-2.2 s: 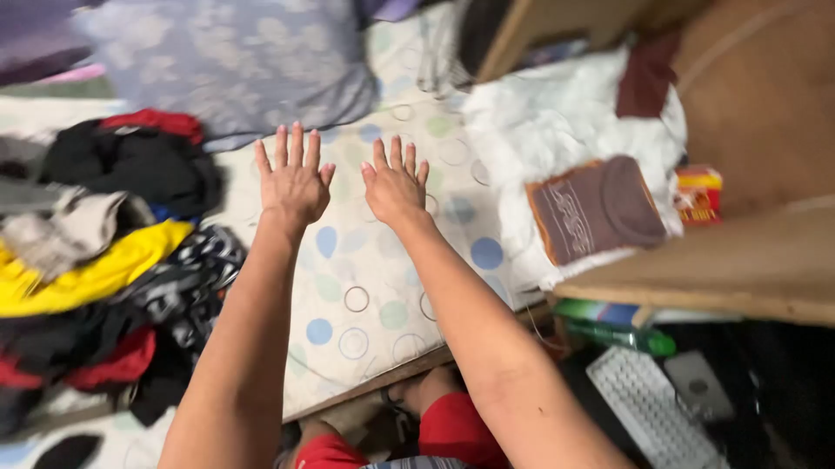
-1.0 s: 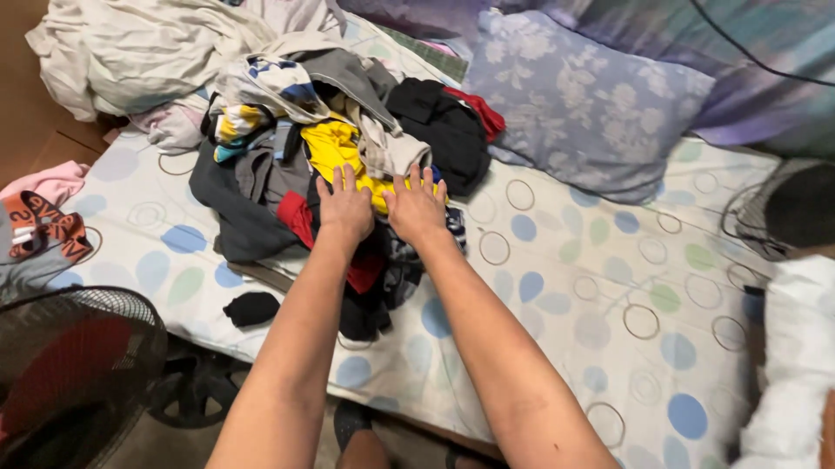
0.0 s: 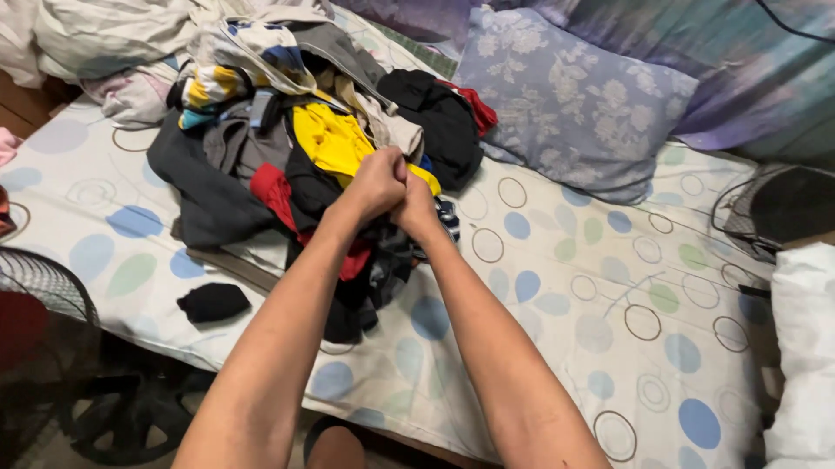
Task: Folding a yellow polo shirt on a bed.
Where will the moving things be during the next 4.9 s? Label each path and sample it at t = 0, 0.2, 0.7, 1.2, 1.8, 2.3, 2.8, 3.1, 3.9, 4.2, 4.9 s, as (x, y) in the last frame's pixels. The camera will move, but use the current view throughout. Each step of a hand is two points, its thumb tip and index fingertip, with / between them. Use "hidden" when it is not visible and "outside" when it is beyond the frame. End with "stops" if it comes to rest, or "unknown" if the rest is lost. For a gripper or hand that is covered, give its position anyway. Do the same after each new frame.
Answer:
yellow polo shirt: (342, 146) (341, 126) (381, 148) (504, 266) (494, 279) (498, 289) (511, 275) (511, 285) (516, 307) (496, 309) (473, 333)
left hand: (399, 181)/(396, 175) (395, 188)/(391, 150) (422, 196)/(424, 182) (499, 233)/(507, 223) (498, 263)/(497, 243) (517, 250)/(507, 244) (503, 247)/(497, 246) (561, 263)/(556, 245) (500, 282)/(495, 267) (453, 282)/(452, 272) (487, 314)/(472, 299)
right hand: (385, 187)/(384, 170) (384, 187)/(387, 176) (471, 220)/(474, 217) (565, 263)/(557, 262) (558, 259)/(555, 253) (508, 283)/(540, 233) (589, 242)/(600, 239) (547, 258)/(535, 245) (555, 277)/(560, 274) (580, 327)/(587, 317) (519, 344)/(521, 323)

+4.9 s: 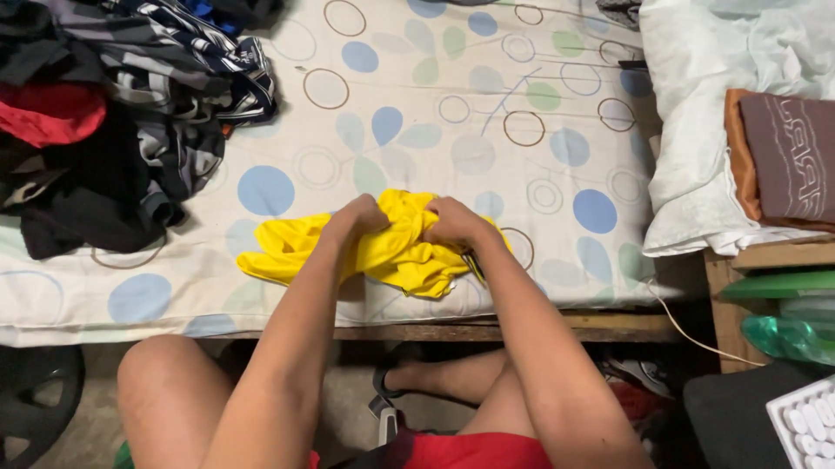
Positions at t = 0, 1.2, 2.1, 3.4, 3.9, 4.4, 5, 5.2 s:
yellow polo shirt: (385, 245) (377, 220) (378, 233) (369, 197) (369, 191) (369, 193) (375, 201) (367, 206)
left hand: (388, 221)/(370, 212) (329, 196)/(322, 192) (347, 196)/(348, 186) (302, 107)/(304, 108) (356, 117)/(342, 81) (354, 112)/(353, 77) (370, 105)/(368, 101) (395, 136)/(386, 101)
right hand: (420, 239)/(419, 217) (465, 190)/(470, 187) (453, 197)/(452, 188) (512, 126)/(520, 124) (436, 130)/(449, 92) (487, 115)/(507, 90) (503, 116)/(511, 112) (462, 142)/(481, 115)

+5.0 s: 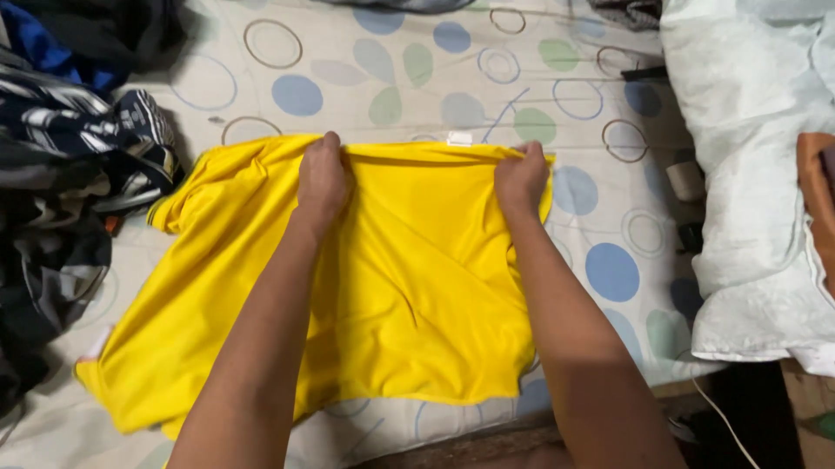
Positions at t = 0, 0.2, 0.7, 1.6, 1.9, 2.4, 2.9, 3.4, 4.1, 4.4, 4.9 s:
yellow polo shirt: (350, 276) (341, 284) (321, 279) (324, 282) (323, 289) (317, 258) (310, 259) (333, 275) (331, 281) (334, 278) (328, 293)
left hand: (339, 156)/(336, 150) (371, 195)/(358, 152) (402, 320)/(388, 272) (367, 399)/(373, 380) (403, 377)/(378, 362) (397, 270)/(377, 230) (384, 232)/(369, 209) (367, 165)/(353, 141) (368, 157)/(361, 136) (378, 185)/(371, 154) (360, 203)/(338, 171)
right hand: (508, 162)/(518, 156) (457, 195)/(480, 161) (486, 297)/(537, 279) (538, 337)/(562, 311) (540, 336)/(568, 302) (491, 247)/(502, 239) (527, 211)/(544, 194) (499, 176)/(524, 164) (505, 154)/(530, 129) (380, 191)/(387, 164) (496, 193)/(517, 171)

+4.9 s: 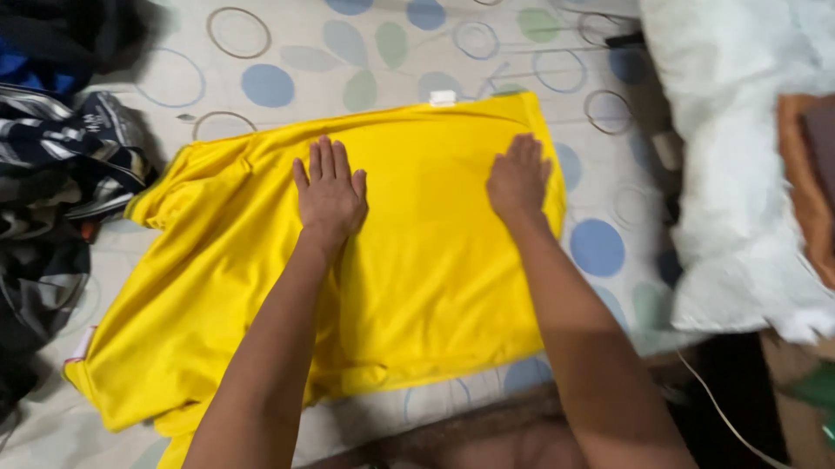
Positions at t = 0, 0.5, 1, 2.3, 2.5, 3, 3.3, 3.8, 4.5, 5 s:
yellow polo shirt: (333, 267) (323, 258) (315, 292) (344, 288) (345, 291) (346, 287) (337, 317) (354, 339) (370, 318) (373, 332)
left hand: (360, 174)/(335, 143) (421, 276)/(405, 240) (464, 367)/(451, 320) (223, 326)/(205, 306) (154, 344)/(107, 331) (151, 319)/(120, 333) (105, 319)/(68, 305) (137, 305)/(146, 323) (168, 279)/(167, 266) (192, 237)/(192, 238)
right hand: (498, 158)/(519, 135) (546, 271)/(562, 262) (559, 339)/(568, 334) (232, 440)/(237, 383) (236, 425)/(224, 402) (270, 329)/(258, 331) (258, 423)/(261, 421) (186, 353)/(192, 332) (148, 405)/(148, 392) (241, 280)/(246, 280)

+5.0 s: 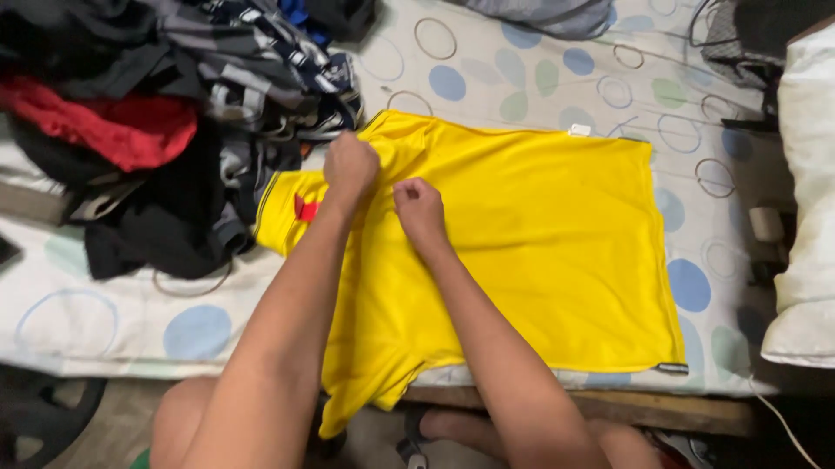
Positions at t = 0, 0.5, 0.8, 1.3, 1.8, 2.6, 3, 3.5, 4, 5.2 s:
yellow polo shirt: (483, 254) (489, 259) (484, 239) (472, 240) (451, 237) (447, 275) (450, 259) (446, 223) (451, 204) (446, 228)
left hand: (363, 147)/(357, 149) (365, 113)/(358, 98) (391, 94)/(388, 30) (413, 189)/(412, 149) (432, 315)/(426, 289) (437, 387)/(431, 354) (398, 330)/(391, 317) (361, 238)/(359, 230) (374, 200)/(372, 198) (436, 308)/(432, 288)
right hand: (396, 186)/(396, 189) (409, 176)/(410, 179) (408, 154)/(410, 137) (429, 208)/(432, 185) (439, 317)/(447, 275) (475, 364)/(475, 351) (543, 339)/(539, 330) (626, 307)/(624, 287) (635, 254)/(641, 249) (640, 314)/(654, 299)

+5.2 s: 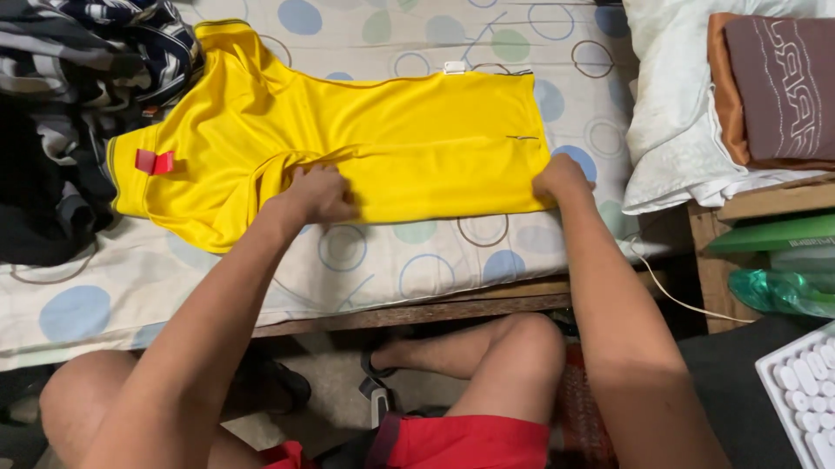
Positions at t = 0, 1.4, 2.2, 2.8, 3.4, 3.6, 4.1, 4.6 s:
yellow polo shirt: (342, 150) (343, 161) (337, 179) (349, 188) (361, 191) (360, 190) (365, 193) (371, 192)
left hand: (347, 226)/(342, 210) (355, 189)/(351, 158) (219, 197)/(183, 175) (221, 218)/(202, 218) (186, 236)/(182, 252) (187, 259)/(170, 245) (235, 219)/(224, 212) (254, 207)/(238, 203)
right hand: (540, 190)/(552, 175) (419, 186)/(432, 161) (257, 177)/(263, 156) (234, 265)/(227, 223) (273, 269)/(261, 261) (270, 271)/(261, 260) (281, 202)/(291, 155) (314, 157)/(328, 150)

